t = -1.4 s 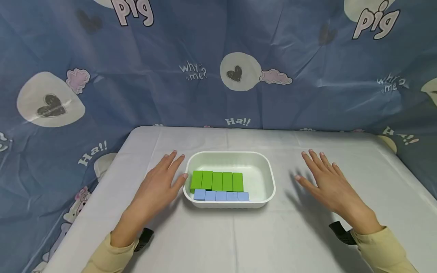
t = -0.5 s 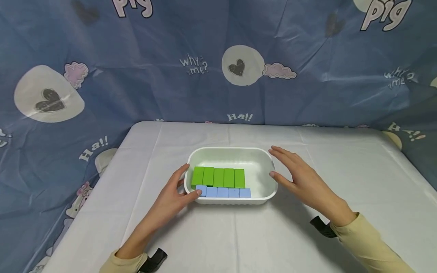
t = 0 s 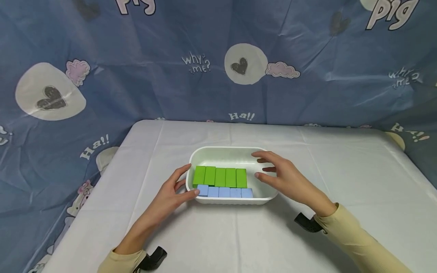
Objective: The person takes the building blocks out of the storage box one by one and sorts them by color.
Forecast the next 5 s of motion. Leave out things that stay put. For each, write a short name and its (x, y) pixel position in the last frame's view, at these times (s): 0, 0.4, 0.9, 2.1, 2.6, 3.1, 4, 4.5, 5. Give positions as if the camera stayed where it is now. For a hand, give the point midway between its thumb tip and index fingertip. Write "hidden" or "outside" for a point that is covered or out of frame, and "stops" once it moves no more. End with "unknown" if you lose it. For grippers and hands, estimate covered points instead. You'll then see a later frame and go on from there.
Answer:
green rectangular block: (241, 178) (241, 178) (241, 178) (241, 175) (242, 175) (241, 173) (241, 164) (241, 164) (246, 161)
right hand: (249, 166) (241, 169) (236, 175) (236, 176) (236, 177) (235, 173) (239, 163) (238, 163) (243, 160)

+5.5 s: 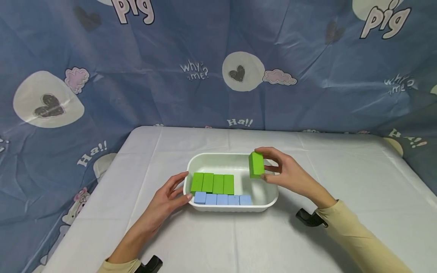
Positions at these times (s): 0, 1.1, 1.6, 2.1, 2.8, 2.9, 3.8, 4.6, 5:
green rectangular block: (256, 165) (288, 168) (284, 175) stops
right hand: (254, 164) (284, 168) (280, 174) (280, 174) (278, 163) (275, 163) (235, 178) (224, 184) (225, 183)

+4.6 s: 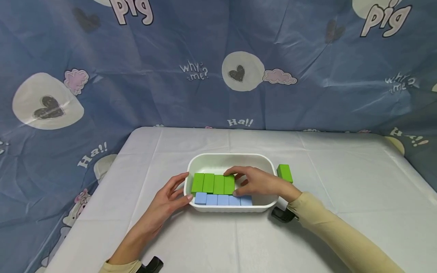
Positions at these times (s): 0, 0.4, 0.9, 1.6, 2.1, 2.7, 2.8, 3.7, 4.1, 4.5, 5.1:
green rectangular block: (229, 185) (229, 184) (230, 183) (232, 179) (232, 171) (252, 165) (259, 164) (290, 158) (300, 162) (302, 170) (303, 174)
right hand: (225, 185) (225, 183) (225, 184) (227, 178) (229, 172) (249, 165) (256, 164) (289, 158) (299, 160) (301, 168) (301, 172)

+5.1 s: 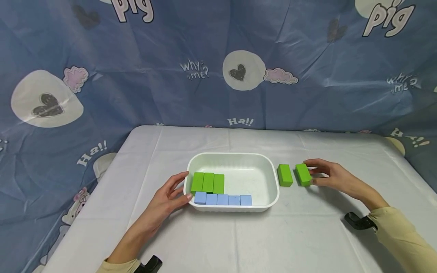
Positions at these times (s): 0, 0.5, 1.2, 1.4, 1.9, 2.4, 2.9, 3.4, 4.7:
right hand: (302, 173) (303, 172) (297, 164) (287, 164) (261, 169) (233, 176) (218, 180) (215, 184) (219, 176)

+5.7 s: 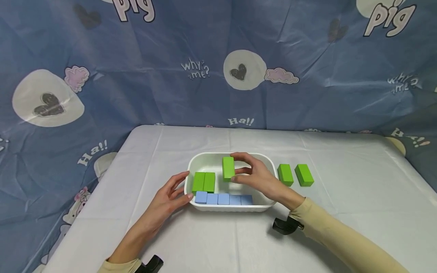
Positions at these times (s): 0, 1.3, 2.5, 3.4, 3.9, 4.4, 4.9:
green rectangular block: (228, 168) (279, 159) (322, 168) (322, 174) stops
right hand: (227, 167) (279, 158) (320, 166) (321, 171) (323, 167) (305, 160) (267, 167)

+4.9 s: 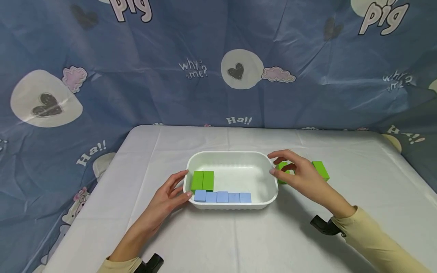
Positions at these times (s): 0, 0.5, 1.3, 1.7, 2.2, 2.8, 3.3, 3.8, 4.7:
green rectangular block: (208, 180) (208, 180) (208, 180) (208, 181) (211, 178) (212, 178) (212, 174) (216, 168) (242, 159)
right hand: (265, 164) (228, 175) (206, 178) (205, 180) (209, 176) (209, 177) (209, 173) (214, 168) (240, 159)

